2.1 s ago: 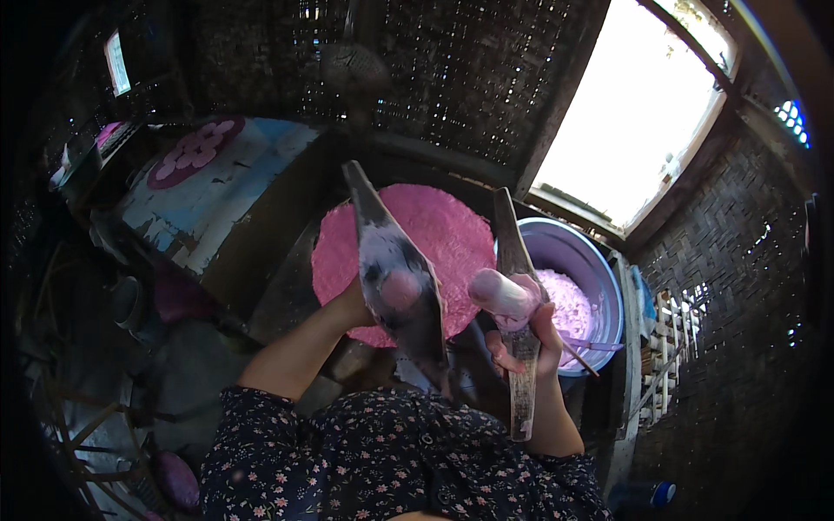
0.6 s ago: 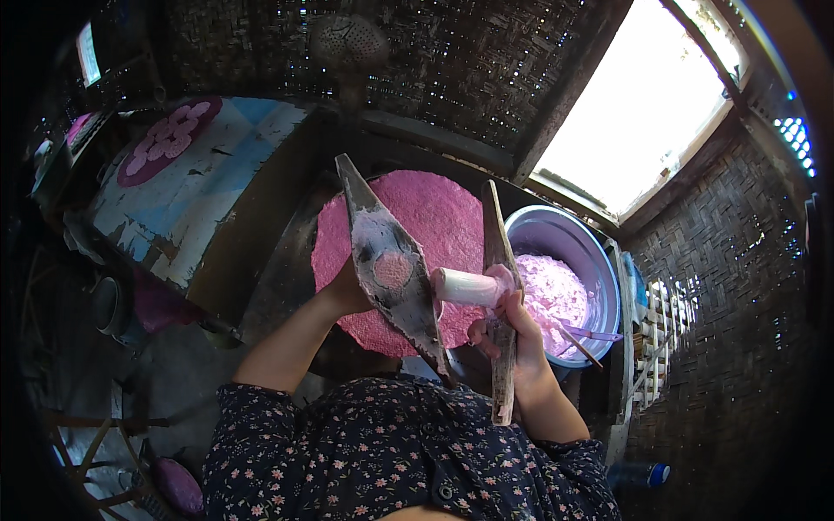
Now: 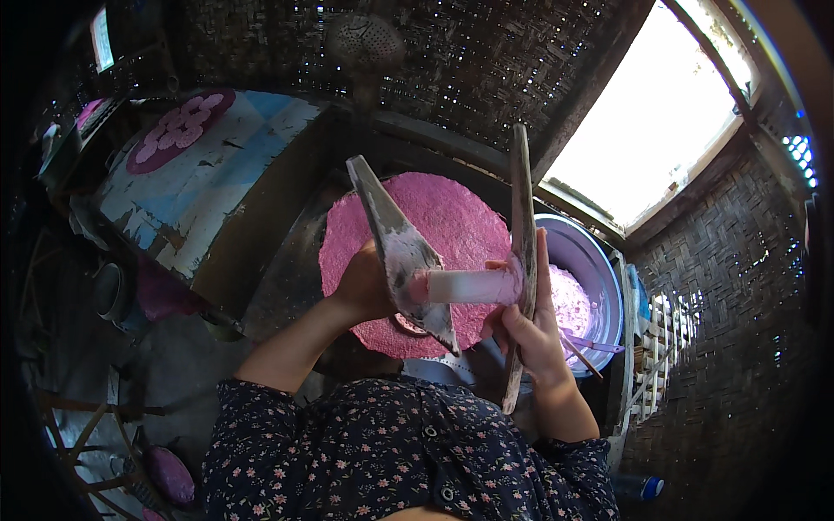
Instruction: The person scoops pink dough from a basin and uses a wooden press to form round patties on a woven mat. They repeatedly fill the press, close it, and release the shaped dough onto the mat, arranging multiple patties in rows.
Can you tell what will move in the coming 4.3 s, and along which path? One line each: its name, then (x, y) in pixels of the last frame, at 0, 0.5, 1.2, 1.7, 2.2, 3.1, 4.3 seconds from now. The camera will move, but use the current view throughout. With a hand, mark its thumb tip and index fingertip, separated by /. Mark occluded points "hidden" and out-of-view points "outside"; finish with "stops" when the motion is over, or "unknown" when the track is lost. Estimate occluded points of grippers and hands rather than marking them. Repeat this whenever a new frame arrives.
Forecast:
wooden press handle with metal dough cylinder: (409, 271) (437, 256) (448, 268) (441, 269) (440, 301) (367, 221) (299, 308)
wooden press handle with white plunger: (519, 276) (485, 238) (485, 238) (470, 243) (466, 277) (411, 232) (252, 281)
white ring mold: (410, 324) (410, 324) (410, 324) (410, 324) (410, 324) (410, 324) (423, 312)
left hand: (424, 296)/(424, 266) (452, 288)/(450, 251) (364, 132)/(428, 125) (364, 148)/(409, 152) (370, 176)/(404, 186) (405, 275)/(397, 224) (281, 225)/(293, 261)
right hand: (508, 306)/(536, 239) (467, 332)/(503, 234) (545, 279)/(491, 307) (519, 285)/(492, 300) (516, 316)/(492, 339) (459, 322)/(437, 258) (452, 305)/(457, 302)

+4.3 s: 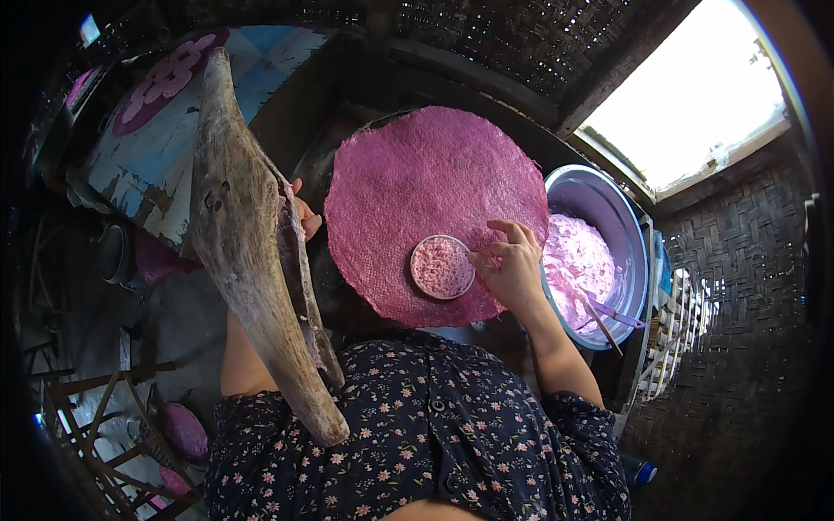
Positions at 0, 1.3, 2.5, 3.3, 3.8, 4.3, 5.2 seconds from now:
wooden press handle with metal dough cylinder: (300, 267) (265, 260) (427, 219) (415, 218) (431, 135) (563, 284) (583, 248)
wooden press handle with white plunger: (245, 241) (214, 247) (448, 186) (434, 197) (467, 121) (611, 336) (646, 260)
white ring mold: (442, 267) (395, 230) (387, 226) stops
left hand: (277, 172)/(291, 214) (256, 181)/(277, 206) (302, 97)/(354, 74) (297, 110)/(338, 105) (344, 113)/(384, 74) (543, 289)/(542, 265) (613, 244)/(595, 209)
right hand: (474, 261)/(480, 258) (423, 215)/(424, 208) (508, 199)/(485, 247) (487, 213)/(490, 250) (505, 184)/(474, 210) (595, 319)/(622, 306) (581, 298)/(589, 292)

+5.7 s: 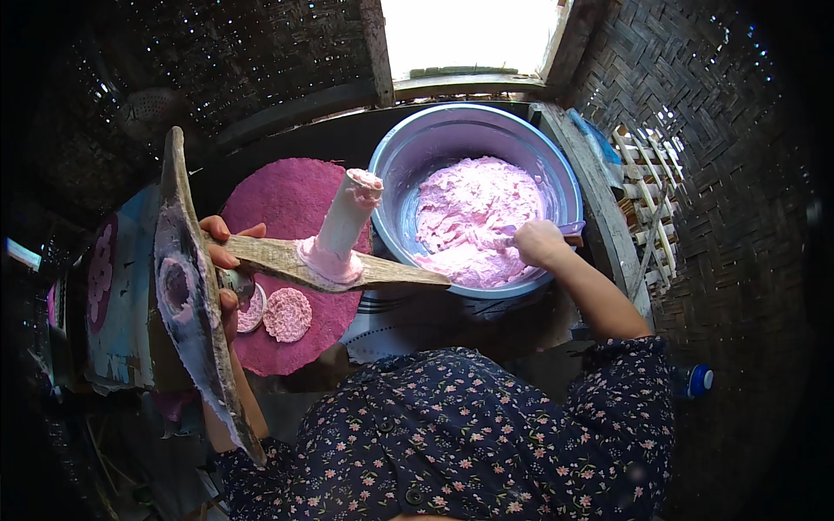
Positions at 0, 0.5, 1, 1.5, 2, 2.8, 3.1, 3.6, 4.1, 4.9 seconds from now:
wooden press handle with metal dough cylinder: (189, 289) (235, 275) (391, 217) (399, 217) (356, 193) (342, 187) (406, 171) (404, 188) (407, 179) (205, 258)
wooden press handle with white plunger: (331, 260) (351, 279) (429, 262) (425, 257) (397, 252) (397, 254) (453, 247) (447, 239) (442, 237) (312, 299)
wooden dough spatula: (506, 242) (503, 253) (482, 170) (500, 163) (536, 158) (510, 148) (435, 172) (459, 171) (464, 172) (507, 269)
left hand: (232, 310)/(229, 259) (287, 284)/(275, 256) (398, 226)/(388, 183) (401, 232)/(395, 188) (373, 199)/(370, 179) (369, 192)/(360, 164) (411, 180)/(406, 149) (398, 171)/(399, 157) (401, 172)/(401, 157) (235, 256)/(224, 209)
right hand: (526, 244)/(529, 247) (518, 257)/(517, 257) (530, 210)/(510, 204) (528, 175)/(516, 128) (539, 176)/(562, 154) (522, 141)/(535, 130) (454, 185)/(449, 180) (480, 188)/(491, 178) (476, 186)/(487, 174) (429, 256)/(306, 320)

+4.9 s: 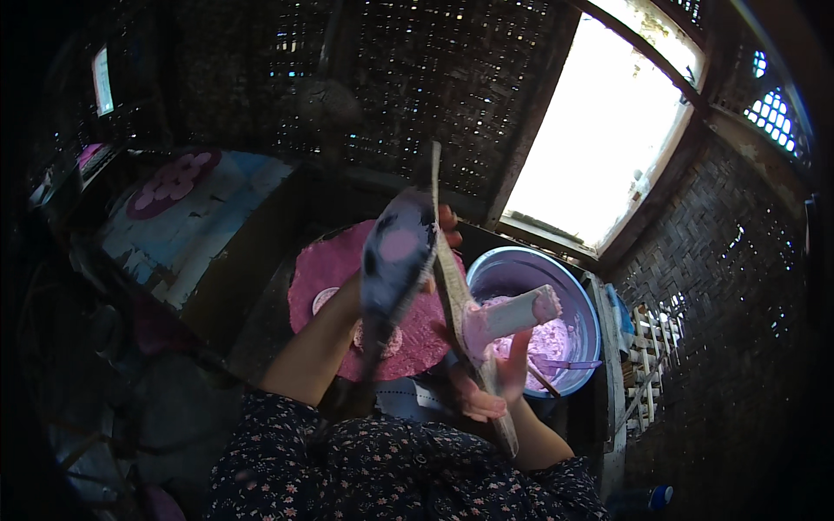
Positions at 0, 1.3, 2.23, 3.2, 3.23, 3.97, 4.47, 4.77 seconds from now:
wooden press handle with metal dough cylinder: (396, 254) (327, 279) (355, 293) (225, 295) (226, 295) (245, 283) (312, 242) (332, 252)
wooden press handle with white plunger: (469, 326) (364, 237) (380, 268) (193, 298) (193, 298) (215, 284) (346, 221) (360, 219)
white ring mold: (326, 302) (326, 302) (326, 302) (352, 321) (352, 321) (336, 278) (302, 265) (302, 265)
left hand: (431, 268)/(437, 234) (249, 180)/(306, 143) (283, 207)/(316, 192) (232, 277)/(241, 272) (229, 277)/(238, 275) (251, 275)/(259, 259) (285, 229)/(303, 197) (259, 161)/(299, 138)
right hand: (542, 331)/(457, 338) (432, 275)/(391, 306) (419, 297)/(419, 316) (376, 308)/(385, 309) (376, 307)/(385, 308) (364, 264)/(368, 266) (380, 236)/(346, 285) (409, 225)/(379, 288)

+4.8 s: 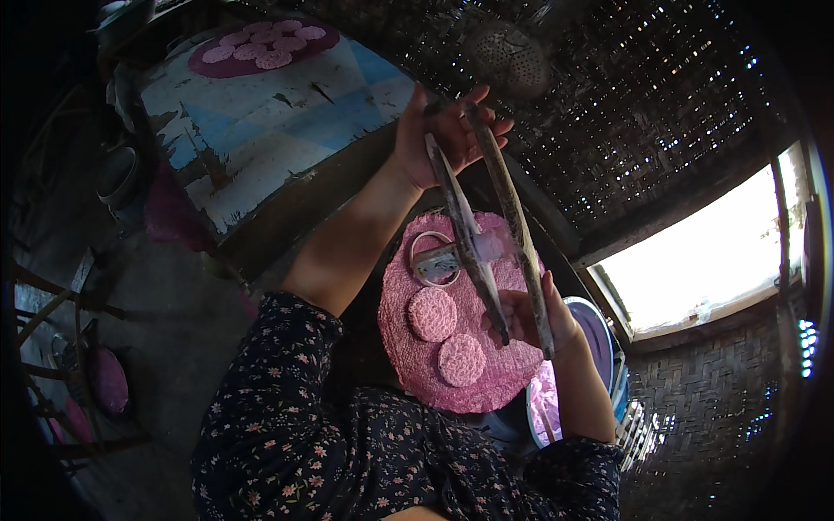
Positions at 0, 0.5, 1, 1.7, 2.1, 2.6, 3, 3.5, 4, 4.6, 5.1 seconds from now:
wooden press handle with metal dough cylinder: (464, 250) (463, 250) (474, 235) (463, 251) (486, 215) (330, 275) (315, 281) (314, 291) (314, 297) (280, 293) (297, 280)
wooden press handle with white plunger: (516, 234) (498, 237) (501, 224) (484, 240) (513, 211) (295, 236) (276, 242) (279, 246) (282, 248) (250, 262) (259, 258)
white ring mold: (434, 259) (434, 259) (434, 259) (434, 259) (434, 259) (437, 258) (442, 254) (442, 258) (449, 262) (549, 315) (558, 387)
left hand: (417, 82)/(488, 90) (402, 110)/(449, 112) (415, 104)/(453, 113) (403, 116)/(443, 128) (440, 143)/(477, 147) (291, 215)/(316, 200) (272, 219)/(301, 212) (276, 221)/(307, 223) (276, 222)/(310, 232) (255, 232)/(283, 244) (261, 240)/(286, 259)
right hand: (557, 270)/(484, 306) (536, 264)/(490, 297) (533, 254)/(510, 288) (516, 271)/(499, 292) (538, 258)/(505, 280) (454, 254)/(460, 244) (458, 250)/(457, 241) (457, 250)/(453, 243) (457, 248)/(453, 241) (521, 296)/(517, 286) (522, 338)/(521, 331)

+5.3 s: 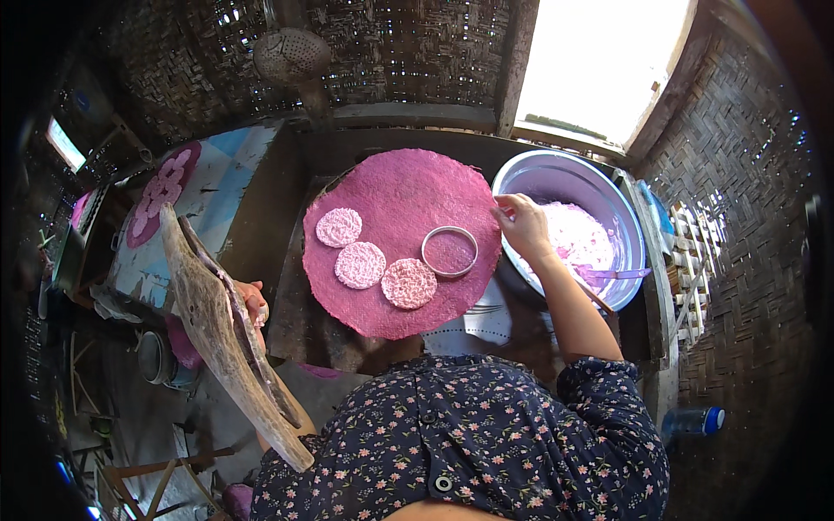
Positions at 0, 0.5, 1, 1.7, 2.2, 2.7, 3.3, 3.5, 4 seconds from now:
wooden press handle with metal dough cylinder: (244, 319) (272, 342) (493, 256) (537, 243) (189, 331) (165, 397) (167, 373) (161, 387) (151, 316)
wooden press handle with white plunger: (212, 326) (234, 338) (516, 243) (687, 231) (255, 181) (185, 285) (206, 261) (188, 282) (208, 226)
wooden dough spatula: (592, 293) (592, 293) (592, 293) (592, 293) (592, 293) (592, 293) (592, 293) (592, 293) (591, 272)
left hand: (207, 307)/(232, 311) (236, 315)/(259, 330) (478, 271)/(466, 264) (541, 252)/(547, 220) (165, 296)/(176, 263) (149, 384)/(148, 358) (152, 363)/(154, 342) (144, 374)/(147, 350) (142, 304)/(147, 267)
right hand: (490, 212)/(495, 199) (496, 250)/(494, 249) (504, 249)/(513, 193) (741, 260)/(745, 249) (393, 317)/(366, 257) (371, 317)/(344, 279) (374, 309)/(345, 261) (449, 228)/(448, 192) (591, 291)/(589, 291)

